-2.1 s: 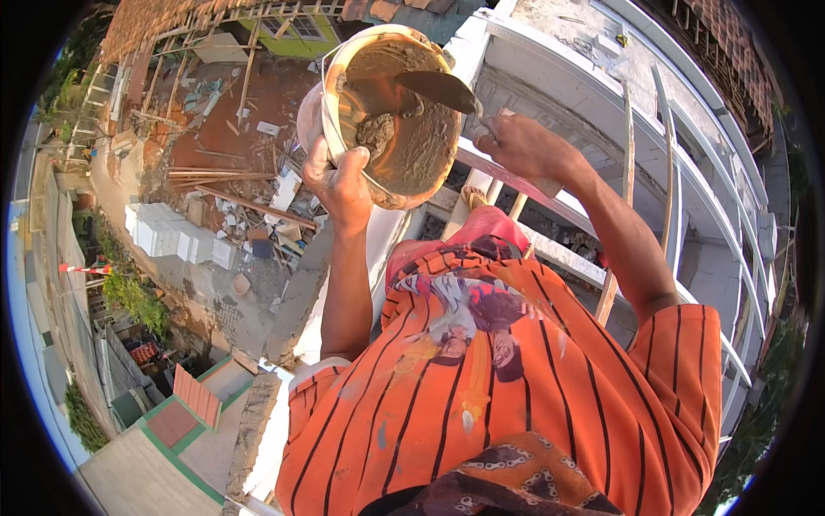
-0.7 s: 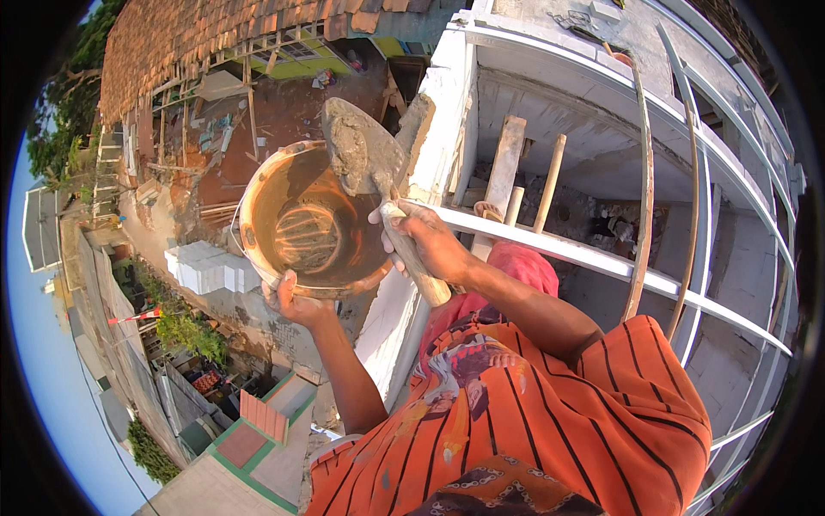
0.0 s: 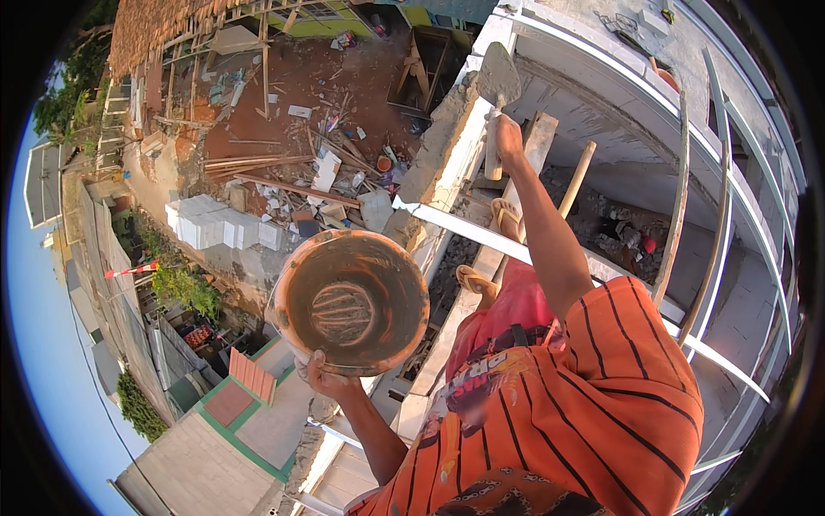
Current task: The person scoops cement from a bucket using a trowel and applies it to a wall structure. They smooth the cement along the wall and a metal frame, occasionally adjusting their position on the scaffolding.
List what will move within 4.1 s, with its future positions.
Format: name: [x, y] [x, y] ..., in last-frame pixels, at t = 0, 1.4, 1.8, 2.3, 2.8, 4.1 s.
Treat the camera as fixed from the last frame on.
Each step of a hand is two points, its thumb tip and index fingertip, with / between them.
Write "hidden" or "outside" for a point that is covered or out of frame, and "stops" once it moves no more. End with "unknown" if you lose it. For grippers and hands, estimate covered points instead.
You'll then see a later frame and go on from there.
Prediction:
orange cement bucket: [349, 303] [361, 285] [369, 279] [377, 277] [368, 271] [620, 206]
trowel with wooden handle: [498, 88] [481, 100] [488, 94] [490, 103] [479, 165] [641, 353]
left hand: [319, 357]/[310, 335] [319, 342]/[303, 316] [326, 336]/[310, 307] [338, 333]/[324, 311] [333, 318]/[324, 304] [600, 213]/[593, 207]
right hand: [497, 116]/[486, 119] [509, 101]/[521, 106] [506, 100]/[516, 117] [501, 111]/[490, 115] [493, 173]/[484, 186] [606, 364]/[605, 365]

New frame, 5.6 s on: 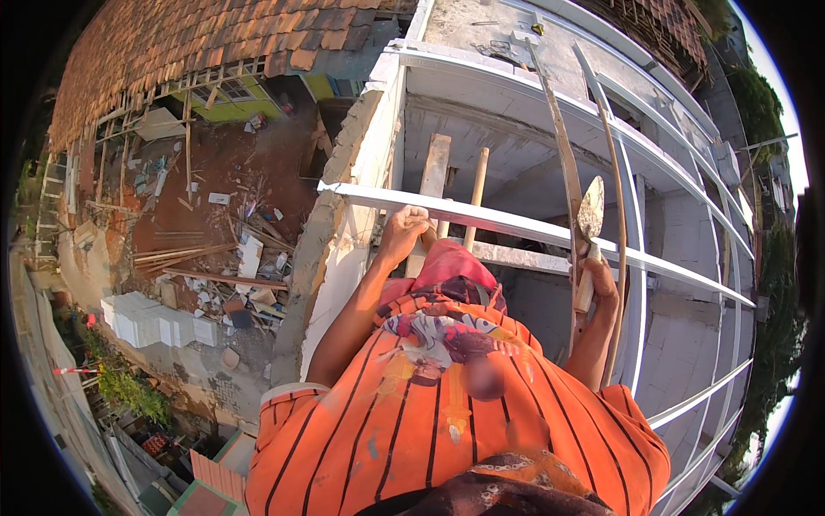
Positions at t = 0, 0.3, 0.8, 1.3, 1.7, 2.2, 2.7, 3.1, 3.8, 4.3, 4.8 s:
trowel with wooden handle: [590, 222] [553, 181] [417, 192] [338, 102] [394, 147] [428, 184] [424, 195] [413, 200] [420, 216] [427, 223] [435, 220]
long wooden straightedge board: [572, 193] [506, 130] [250, 224] [274, 300] [277, 323] [288, 337] [288, 340] [287, 341] [292, 325] [294, 321] [297, 319]
left hand: [427, 225]/[429, 217] [406, 137]/[393, 98] [253, 260]/[225, 237] [283, 319]/[257, 320] [285, 322]/[267, 330] [298, 317]/[281, 325] [301, 316]/[282, 323] [299, 321]/[281, 328] [301, 322]/[282, 327] [297, 337]/[279, 342] [299, 337]/[283, 343]
right hand: [586, 266]/[581, 252] [569, 253]/[552, 222] [496, 221]/[473, 215] [395, 129]/[371, 120] [439, 176]/[422, 171] [467, 215]/[454, 211] [462, 217]/[452, 216] [458, 225]/[449, 224] [457, 242]/[446, 241] [458, 254]/[453, 253] [463, 252]/[461, 252]

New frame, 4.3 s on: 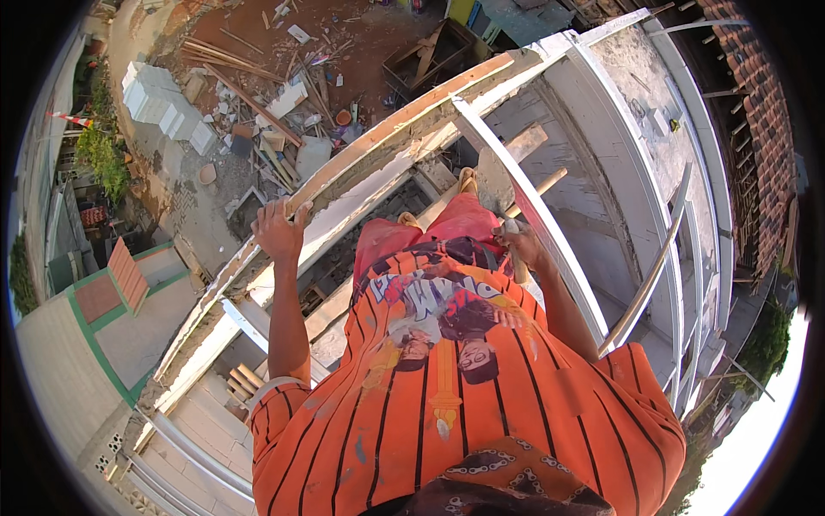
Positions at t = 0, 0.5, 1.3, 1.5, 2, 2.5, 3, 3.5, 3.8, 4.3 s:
trowel with wooden handle: [496, 191] [503, 194] [508, 208] [510, 204] [509, 211] [506, 210] [512, 203] [511, 198] [508, 206] [504, 214]
long wooden straightedge board: [313, 188] [318, 188] [346, 164] [364, 153] [375, 144] [329, 170] [336, 182] [333, 161] [343, 173] [376, 141]
left hand: [306, 206]/[284, 199] [308, 206]/[287, 202] [343, 173]/[322, 166] [360, 164]/[338, 157] [370, 158]/[348, 153] [326, 188]/[305, 181] [381, 157]/[361, 150] [382, 139]/[365, 134] [373, 168]/[354, 159] [380, 146]/[359, 137]
right hand: [503, 237]/[498, 232] [506, 238]/[502, 236] [505, 254]/[502, 250] [506, 249]/[503, 245] [503, 256]/[498, 251] [502, 256]/[499, 250] [521, 244]/[515, 240] [524, 242]/[518, 239] [511, 249]/[505, 245] [499, 266]/[497, 260]

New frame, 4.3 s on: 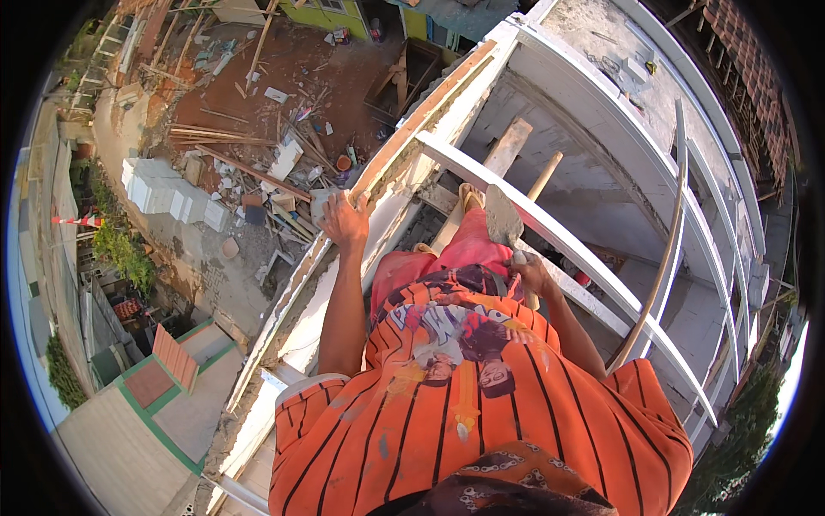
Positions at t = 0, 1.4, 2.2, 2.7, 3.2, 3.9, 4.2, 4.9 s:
trowel with wooden handle: [504, 223] [500, 241] [497, 238] stops
long wooden straightedge board: [358, 193] [390, 140] [392, 124] [400, 119] [416, 99] [418, 93] [430, 87] [426, 91]
left hand: [364, 197]/[342, 194] [381, 170]/[376, 136] [401, 127]/[405, 102] [406, 124]/[411, 98] [422, 105]/[427, 81] [452, 73]/[453, 54] [439, 88]/[441, 67] [447, 80]/[449, 59]
right hand: [513, 275]/[509, 270] [499, 291]/[504, 284] [507, 289]/[509, 281] stops

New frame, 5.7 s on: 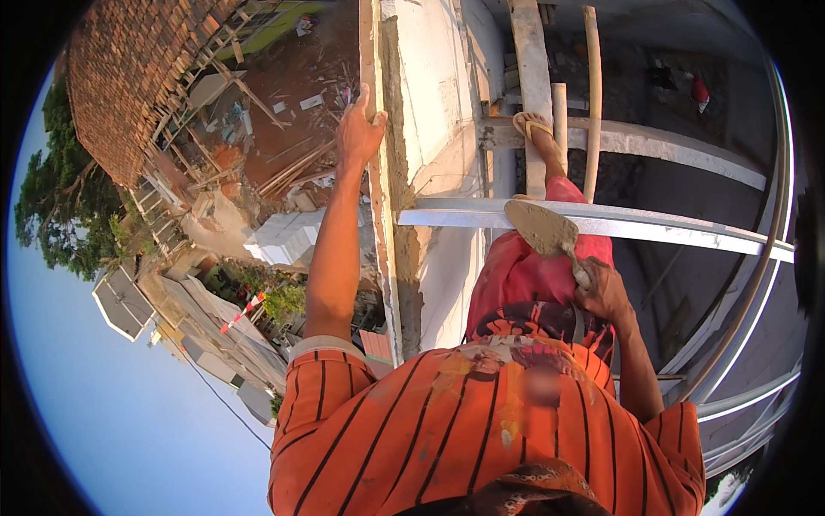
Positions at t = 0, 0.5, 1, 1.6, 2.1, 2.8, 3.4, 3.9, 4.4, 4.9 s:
trowel with wooden handle: [548, 233] [544, 234] [543, 232] [420, 34] [429, 153] [428, 105] [453, 285] [399, 216] [585, 211] [649, 241]
long wooden straightedge board: [378, 155] [379, 166] [390, 158] [334, 249] [369, 290] [438, 338] [439, 324] [471, 317] [462, 332] [455, 279]
left hand: [382, 116]/[362, 87] [384, 143]/[363, 114] [398, 119]/[383, 85] [346, 282]/[321, 246] [384, 327]/[361, 301] [417, 327]/[400, 300] [421, 323]/[422, 304] [453, 306]/[449, 291] [441, 317]/[457, 298] [454, 292]/[465, 261]
right hand: [580, 291]/[580, 269] [578, 288]/[577, 266] [579, 286]/[578, 266] [431, 36]/[414, 43] [434, 144]/[425, 153] [450, 136]/[455, 135] [493, 279]/[472, 284] [461, 219]/[440, 202] [590, 268]/[598, 233] [621, 292]/[632, 269]

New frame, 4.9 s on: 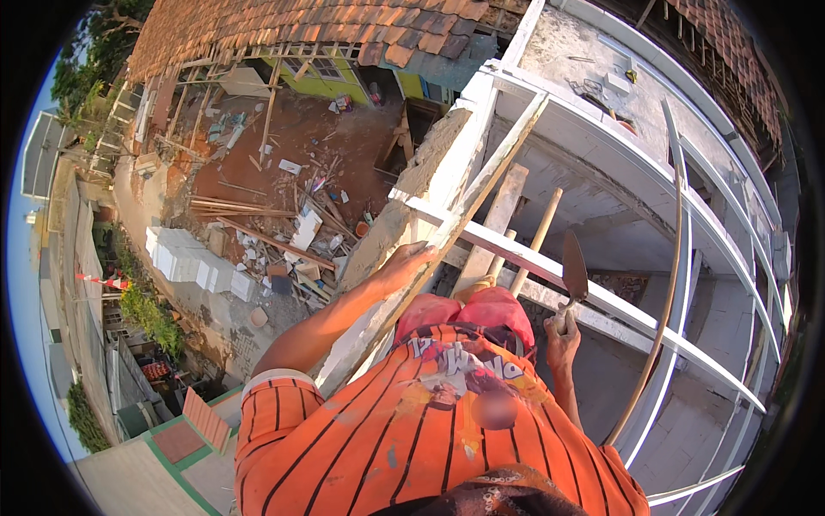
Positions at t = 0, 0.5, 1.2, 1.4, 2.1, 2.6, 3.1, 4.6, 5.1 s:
trowel with wooden handle: [574, 276] [604, 289] [565, 467] [515, 510] outside outside outside [514, 495] [504, 498]
long wooden straightedge board: [432, 252] [475, 227] [536, 201] [543, 204] [559, 234] [554, 202] [541, 176] [493, 134] [497, 134]
left hand: [434, 252]/[439, 248] [470, 227]/[468, 224] [531, 198]/[515, 208] [537, 199]/[521, 208] [546, 231]/[530, 232] [542, 204]/[521, 201] [532, 182]/[513, 179] [421, 177]/[403, 171] [433, 163]/[415, 155]
right hand: [550, 319]/[557, 308] [568, 319]/[577, 311] [542, 442]/[538, 447] [511, 477]/[505, 484] [473, 497]/[464, 501] [481, 497]/[474, 503] [484, 494]/[481, 501] [490, 484]/[487, 491] [477, 488]/[478, 497]

